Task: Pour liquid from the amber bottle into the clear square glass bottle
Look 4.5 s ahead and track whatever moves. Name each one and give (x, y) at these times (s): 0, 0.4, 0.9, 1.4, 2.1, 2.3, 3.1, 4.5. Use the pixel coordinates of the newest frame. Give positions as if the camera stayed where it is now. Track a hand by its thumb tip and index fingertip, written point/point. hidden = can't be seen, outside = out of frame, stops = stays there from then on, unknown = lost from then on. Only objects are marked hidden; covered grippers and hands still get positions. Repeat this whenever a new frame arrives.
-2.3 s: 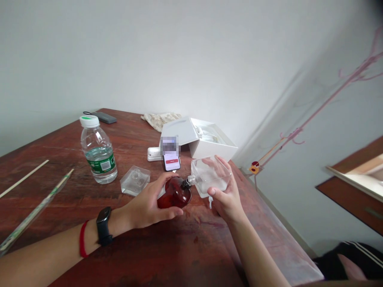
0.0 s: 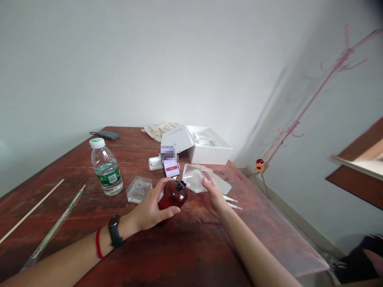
amber bottle: (173, 196) (170, 200) (166, 205) (166, 204) (168, 208) stops
clear square glass bottle: (196, 178) (201, 173) (203, 172) (205, 172) (203, 175) (202, 176) (198, 177) (204, 174)
left hand: (179, 209)/(175, 182) (177, 208)/(170, 182) (174, 217)/(166, 186) (173, 220)/(165, 186) (175, 233)/(170, 190) (176, 242)/(173, 193) (175, 239)/(171, 191) (175, 237)/(170, 191)
right hand: (201, 177)/(195, 168) (211, 167)/(197, 166) (212, 165)/(198, 168) (214, 164)/(200, 166) (210, 167)/(198, 169) (210, 168)/(199, 168) (202, 185)/(195, 169) (209, 174)/(197, 171)

